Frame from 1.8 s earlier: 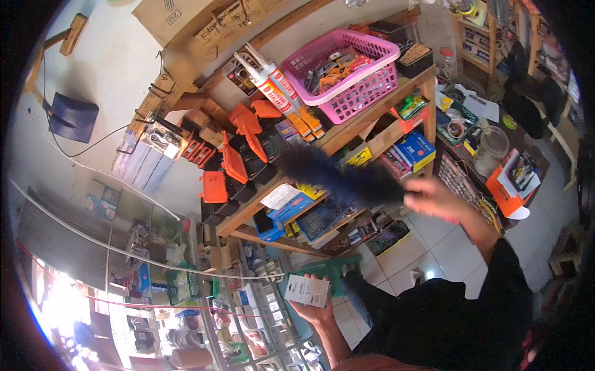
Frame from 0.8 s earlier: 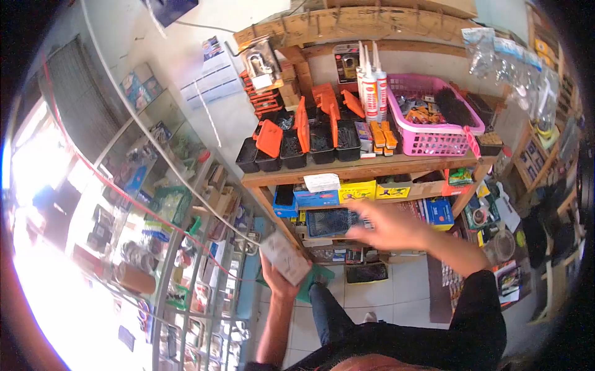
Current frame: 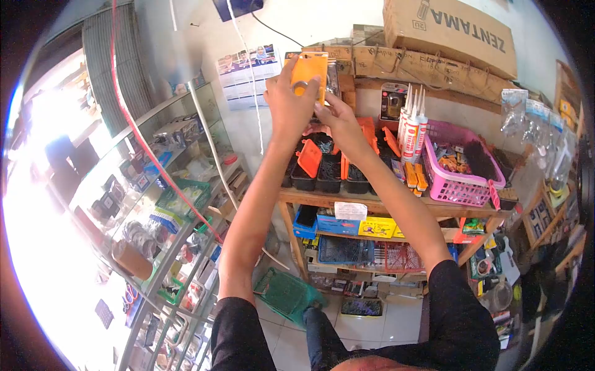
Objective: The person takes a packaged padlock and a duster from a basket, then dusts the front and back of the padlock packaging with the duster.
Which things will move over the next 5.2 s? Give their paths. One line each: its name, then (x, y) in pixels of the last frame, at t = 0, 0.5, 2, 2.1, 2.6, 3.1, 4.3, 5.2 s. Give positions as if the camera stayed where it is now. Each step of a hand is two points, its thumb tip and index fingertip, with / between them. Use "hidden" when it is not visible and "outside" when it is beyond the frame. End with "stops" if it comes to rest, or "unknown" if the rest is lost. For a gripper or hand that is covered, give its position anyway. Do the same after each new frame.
black feather duster with pink handle: (482, 162) (482, 162) (488, 159) (490, 151) (466, 138) (466, 138) (466, 138) (454, 158)
padlock in orange card packaging: (308, 78) (300, 89) (320, 89) stops
padlock in orange card packaging: hidden hidden hidden hidden hidden (460, 151) (480, 176) (368, 317)
left hand: (317, 80)/(294, 61) (314, 83)/(305, 70) (402, 163)/(397, 147) (417, 194)/(419, 183) (421, 211)/(419, 206) (417, 214)/(416, 204) (417, 234)/(418, 221) (358, 313)/(376, 309)
right hand: (315, 104)/(305, 97) (307, 107)/(299, 103) (495, 190)/(493, 182) (504, 182)/(501, 172) (477, 152)/(470, 153) (458, 162)/(459, 157) (484, 209)/(489, 165) (473, 182)/(465, 177)

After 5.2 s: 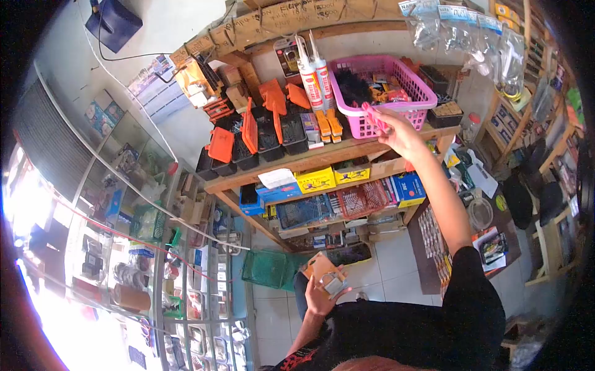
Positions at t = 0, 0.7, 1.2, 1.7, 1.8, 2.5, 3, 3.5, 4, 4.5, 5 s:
black feather duster with pink handle: (356, 93) (356, 225) (341, 295) (343, 288) (347, 268) (295, 257) (293, 241) (329, 211) (381, 188) (389, 187) (382, 183)
padlock in orange card packaging: (324, 275) (325, 279) (338, 270) (322, 266) (317, 271) (275, 234) (291, 224) (308, 213) (356, 158) (363, 154) (357, 164)
left hand: (311, 275)/(331, 265) (308, 280)/(327, 268) (323, 280)/(344, 270) (305, 273)/(323, 261) (302, 266)/(322, 252) (264, 241)/(281, 229) (270, 230)/(277, 223) (302, 191)/(320, 189) (350, 137)/(376, 152) (358, 131)/(380, 147) (360, 133)/(384, 150)
right hand: (381, 113)/(372, 110) (372, 281)/(377, 285) (371, 314)/(372, 312) (385, 304)/(387, 306) (378, 294)/(380, 299) (336, 271)/(332, 268) (326, 264)/(329, 269) (360, 249)/(364, 257) (380, 244)/(377, 253) (386, 246)/(387, 242) (384, 235)/(382, 236)

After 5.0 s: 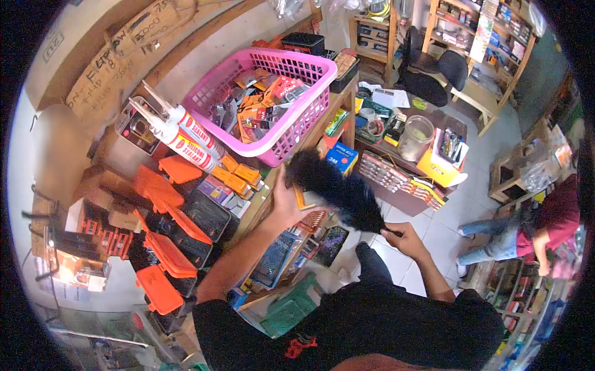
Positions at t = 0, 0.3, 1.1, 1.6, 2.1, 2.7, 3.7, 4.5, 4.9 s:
black feather duster with pink handle: (342, 192) (325, 202) (344, 181) (341, 177) (337, 184) (331, 188) (334, 188) (342, 191) (353, 189)
padlock in orange card packaging: (305, 197) (307, 160) (307, 186) (306, 188) (306, 196) (306, 202) (304, 206) (305, 207) (314, 195)
left hand: (282, 162)/(319, 158) (282, 172)/(307, 163) (280, 165)/(317, 161) (281, 165)/(315, 161) (284, 163)/(319, 160) (283, 164)/(316, 159) (280, 170)/(317, 168) (281, 167)/(323, 169) (284, 169)/(327, 177)
right hand: (383, 232)/(380, 233) (373, 231)/(370, 226) (378, 225)/(375, 222) (377, 217)/(382, 222) (379, 216)/(387, 224) (372, 216)/(386, 227) (375, 208)/(382, 223) (382, 219)/(386, 233) (382, 225)/(385, 242)

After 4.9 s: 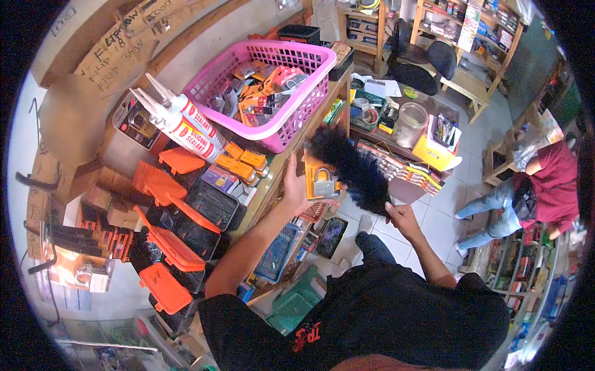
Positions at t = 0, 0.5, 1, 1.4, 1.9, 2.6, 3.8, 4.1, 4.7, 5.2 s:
black feather duster with pink handle: (356, 173) (356, 178) (376, 162) (348, 184) (361, 173) (347, 183) (344, 190) (343, 192) (353, 162) (353, 188)
padlock in orange card packaging: (321, 177) (320, 184) (323, 173) (323, 176) (323, 179) (313, 196) (311, 186) (307, 192) (326, 189) (321, 205)
left hand: (290, 153)/(332, 160) (290, 154)/(334, 159) (290, 155)/(334, 162) (286, 155)/(328, 151) (291, 157)/(335, 164) (293, 160)/(331, 159) (286, 156)/(330, 157) (284, 155)/(326, 151) (296, 158)/(341, 172) (305, 162)/(340, 170)
right hand: (387, 206)/(390, 223) (389, 211)/(392, 228) (397, 204)/(396, 227) (390, 211)/(396, 228) (393, 208)/(396, 228) (390, 205)/(396, 223) (375, 255)/(368, 233) (374, 270)/(373, 267) (389, 227)/(398, 230) (378, 240)/(389, 248)

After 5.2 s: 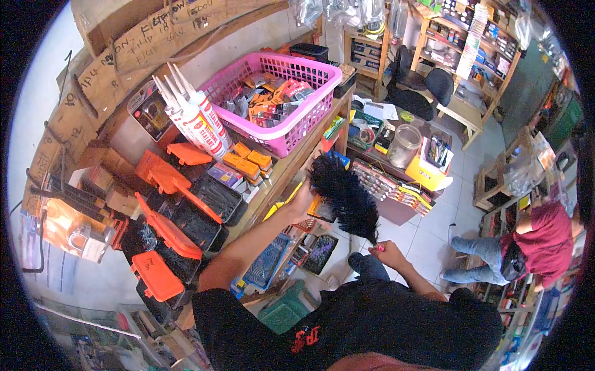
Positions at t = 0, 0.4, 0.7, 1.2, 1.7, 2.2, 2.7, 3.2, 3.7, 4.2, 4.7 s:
black feather duster with pink handle: (348, 198) (352, 199) (355, 209) (346, 197) (353, 219) (358, 218) (324, 202) (247, 320) (258, 343) (256, 345) (275, 328)
padlock in orange card packaging: (319, 208) (320, 201) (322, 196) (319, 202) (321, 198) (324, 208) (309, 254) (279, 341) (291, 333) (288, 344) (317, 354)
left hand: (307, 166)/(339, 177) (301, 164)/(336, 173) (304, 165)/(339, 176) (304, 165)/(336, 178) (306, 166)/(338, 183) (308, 170)/(330, 176) (275, 239)/(293, 218) (251, 357)/(243, 331) (269, 345)/(263, 325) outside/(263, 346) outside/(283, 363)
right hand: (370, 249)/(380, 257) (377, 252)/(384, 257) (377, 258)/(383, 262) (373, 255)/(378, 259) (371, 266)/(376, 270) (377, 262)/(380, 266) (370, 230)/(376, 223) (282, 268)/(267, 258) (268, 289)/(259, 276) (263, 291)/(258, 281) (273, 281)/(266, 273)

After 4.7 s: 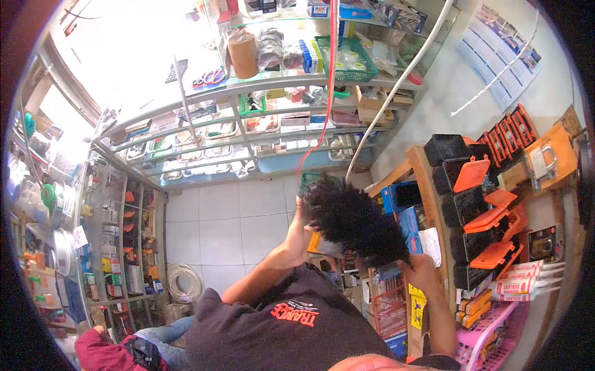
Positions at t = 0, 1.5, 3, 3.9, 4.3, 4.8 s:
black feather duster with pink handle: (358, 223) (346, 228) (346, 230) (341, 233) (353, 217) (346, 226)
padlock in orange card packaging: (323, 243) (296, 225) (302, 251) (300, 253) (310, 235) (306, 240)
left hand: (299, 199)/(338, 207) (262, 202)/(315, 206) (265, 208)/(320, 211) (263, 209)/(318, 210) (270, 208)/(320, 217) (269, 205)/(319, 211)
right hand: (398, 263)/(405, 261) (395, 263)/(409, 270) stops

